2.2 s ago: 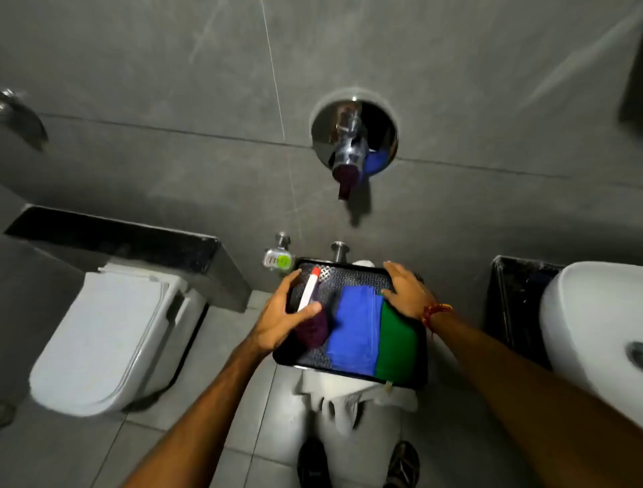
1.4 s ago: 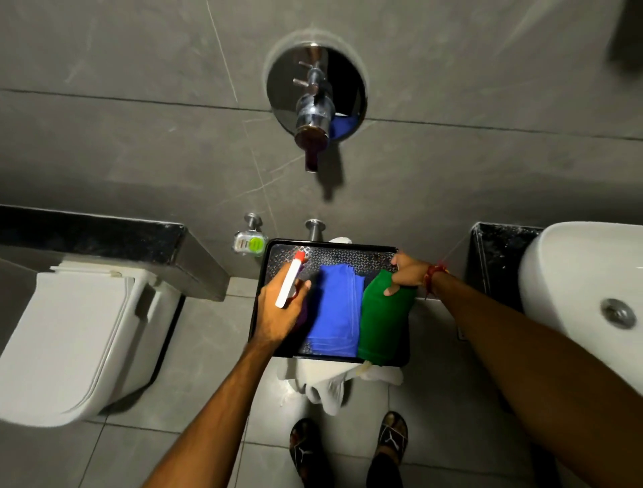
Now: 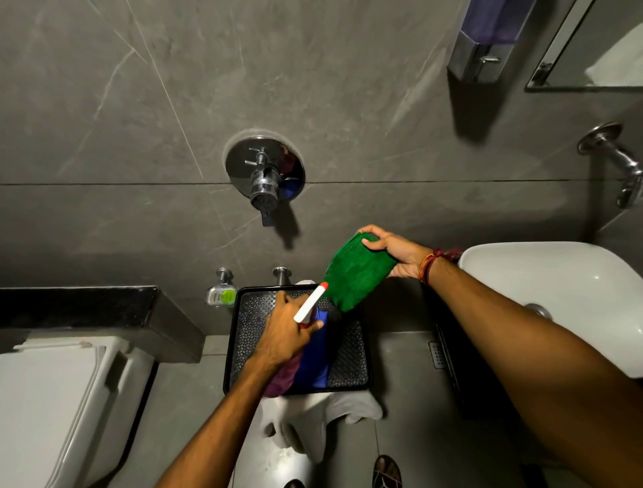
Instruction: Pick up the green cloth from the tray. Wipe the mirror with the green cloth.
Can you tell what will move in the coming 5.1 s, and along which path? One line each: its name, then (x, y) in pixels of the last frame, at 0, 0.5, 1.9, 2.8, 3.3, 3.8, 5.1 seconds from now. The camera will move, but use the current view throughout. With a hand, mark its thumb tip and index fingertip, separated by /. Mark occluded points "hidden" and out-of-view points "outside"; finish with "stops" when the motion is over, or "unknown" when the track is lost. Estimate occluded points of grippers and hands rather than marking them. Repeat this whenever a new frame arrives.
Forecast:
green cloth: (358, 271) (347, 273) outside outside hidden hidden hidden
pink spray bottle with white nozzle: (291, 350) (281, 342) hidden hidden hidden hidden hidden
left hand: (322, 323)/(312, 314) (298, 320)/(289, 303) outside outside outside outside outside
right hand: (362, 244)/(358, 237) (357, 244)/(353, 239) outside outside unknown

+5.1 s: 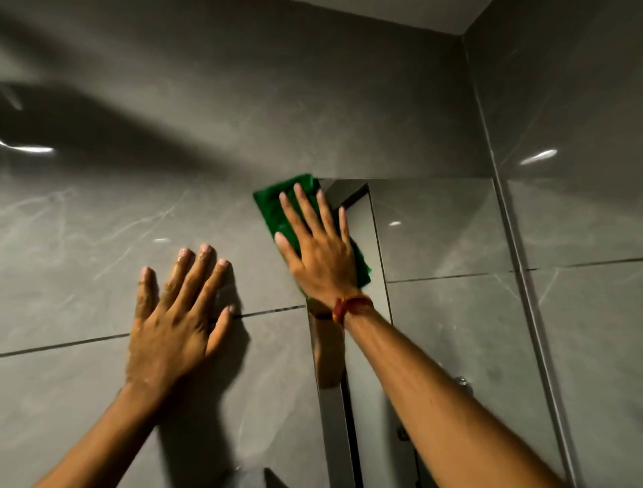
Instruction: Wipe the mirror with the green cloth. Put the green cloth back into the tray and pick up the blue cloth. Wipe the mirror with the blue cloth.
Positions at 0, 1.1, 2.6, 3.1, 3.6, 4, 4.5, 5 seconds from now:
green cloth: (309, 237) (442, 371) (402, 473) outside hidden hidden hidden hidden
left hand: (227, 311)/(215, 261) (271, 321)/(232, 266) (287, 370)/(265, 317) outside unknown
right hand: (282, 236)/(290, 196) (429, 364)/(453, 338) (441, 456)/(440, 453) unknown

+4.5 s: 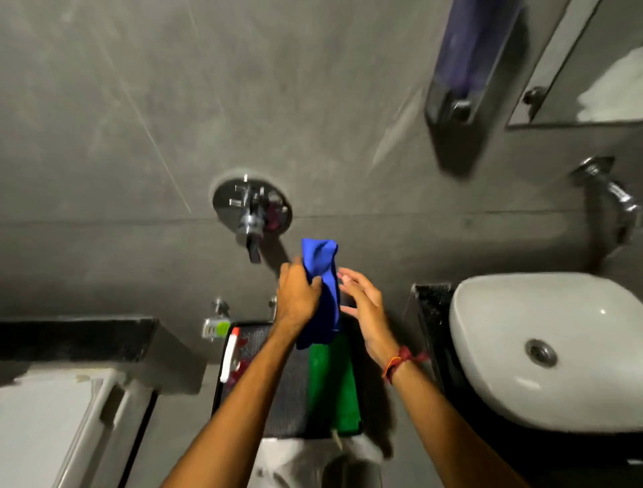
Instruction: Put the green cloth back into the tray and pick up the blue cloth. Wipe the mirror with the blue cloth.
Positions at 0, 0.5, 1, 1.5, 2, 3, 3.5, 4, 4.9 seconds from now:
blue cloth: (320, 292) outside hidden hidden outside outside (641, 51) outside outside
left hand: (315, 281)/(306, 273) outside outside outside outside outside outside outside outside
right hand: (345, 282)/(336, 275) outside unknown

